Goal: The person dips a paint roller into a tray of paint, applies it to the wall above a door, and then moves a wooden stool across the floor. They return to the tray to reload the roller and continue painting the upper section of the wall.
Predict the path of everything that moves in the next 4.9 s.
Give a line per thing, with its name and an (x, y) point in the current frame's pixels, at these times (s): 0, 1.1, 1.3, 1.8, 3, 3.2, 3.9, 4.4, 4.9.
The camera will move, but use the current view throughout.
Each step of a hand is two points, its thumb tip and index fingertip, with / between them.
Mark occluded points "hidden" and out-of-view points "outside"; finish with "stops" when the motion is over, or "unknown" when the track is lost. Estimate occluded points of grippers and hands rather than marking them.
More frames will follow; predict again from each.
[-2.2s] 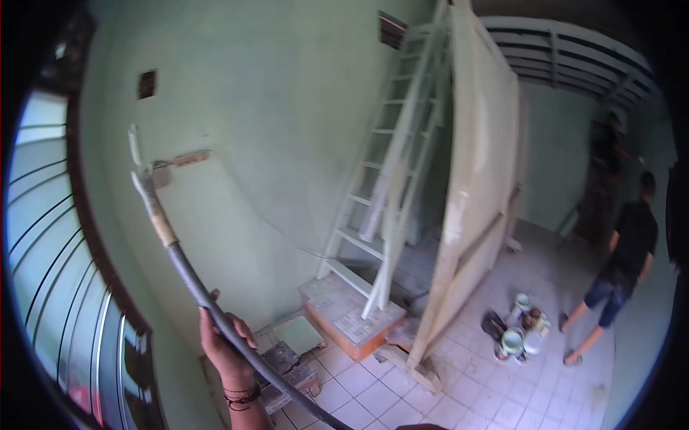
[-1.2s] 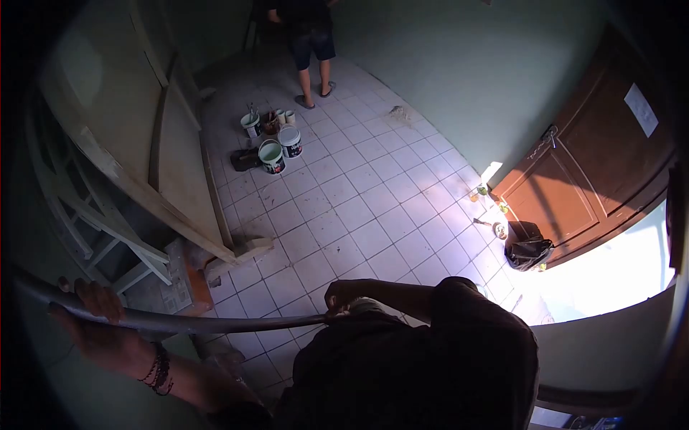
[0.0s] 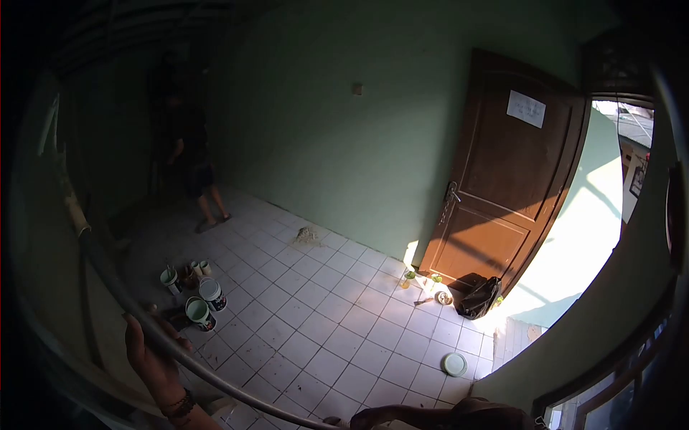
paint roller on a long gray pole: (145, 328) (219, 331) (256, 314) (238, 315) hidden hidden hidden hidden hidden
left hand: (124, 316)/(149, 305) (139, 267)/(161, 258) (175, 283)/(212, 278) (133, 382)/(152, 355) unknown
right hand: (332, 378)/(335, 376) (431, 409)/(432, 417) (477, 371)/(475, 383) (440, 277)/(449, 286) outside outside unknown

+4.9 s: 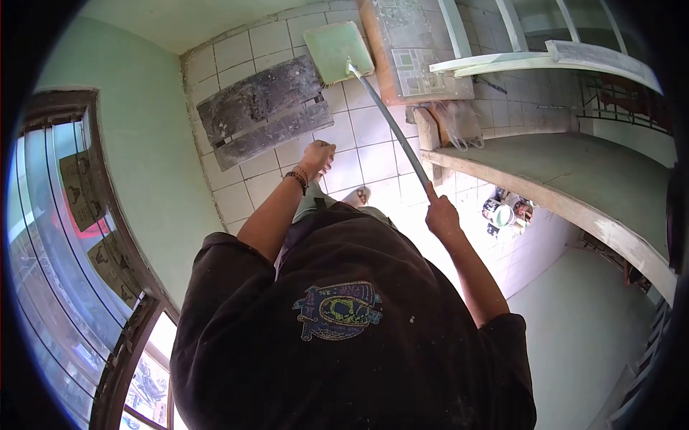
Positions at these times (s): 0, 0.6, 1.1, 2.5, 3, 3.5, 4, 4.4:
paint roller on a long gray pole: (388, 118) (407, 200) (403, 261) (403, 365) (372, 383) (343, 383) (337, 373) (353, 362)
light green paint tray: (338, 52) (375, 135) (381, 210) (410, 340) (398, 361) (377, 377) (364, 385) (363, 304)
left hand: (335, 145)/(332, 153) (347, 211)/(346, 212) (362, 267)/(359, 262) (382, 365)/(378, 361) (381, 369)/(378, 366) (372, 356)/(368, 353) (369, 323)/(365, 318) (388, 317)/(384, 311)
right hand: (433, 209)/(431, 183) (427, 273)/(429, 253) (415, 321)/(418, 304) (387, 396)/(390, 392) (340, 407)/(341, 405) (310, 390)/(315, 388) (312, 368)/(315, 366) (329, 351)/(329, 350)

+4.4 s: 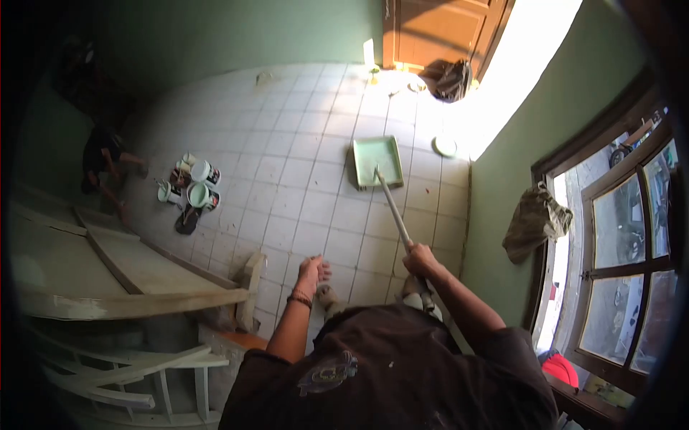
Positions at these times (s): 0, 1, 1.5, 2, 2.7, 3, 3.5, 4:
paint roller on a long gray pole: (393, 206) hidden hidden hidden (362, 208) (364, 230) (368, 225) (360, 184)

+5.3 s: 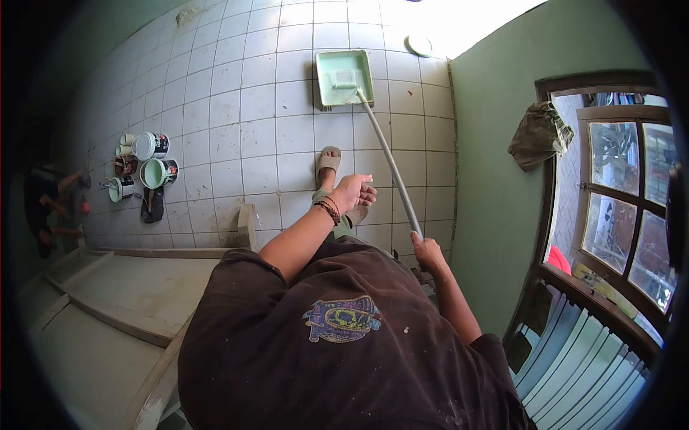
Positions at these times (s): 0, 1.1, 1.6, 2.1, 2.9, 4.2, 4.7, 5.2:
paint roller on a long gray pole: (386, 150) (380, 124) (388, 136) (388, 146) (379, 165) outside hidden hidden
left hand: (369, 176)/(370, 183) (349, 137)/(353, 143) (346, 163)/(350, 169) (369, 183)/(369, 187) (317, 191)/(320, 196) (197, 59)/(211, 68) (169, 17)/(178, 20) outside
right hand: (415, 232)/(421, 249) (412, 205)/(422, 226) (419, 209)/(427, 226) (413, 216)/(424, 233) (406, 245)/(415, 259) (295, 78)/(298, 85) unknown

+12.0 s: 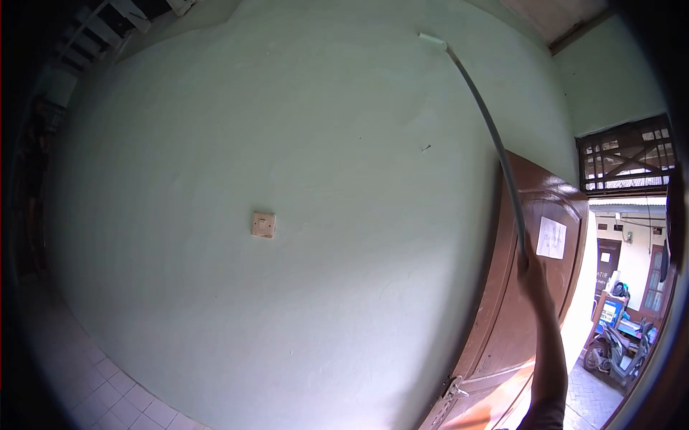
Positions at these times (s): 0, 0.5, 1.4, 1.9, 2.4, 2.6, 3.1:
paint roller on a long gray pole: hidden hidden (478, 294) outside hidden hidden hidden

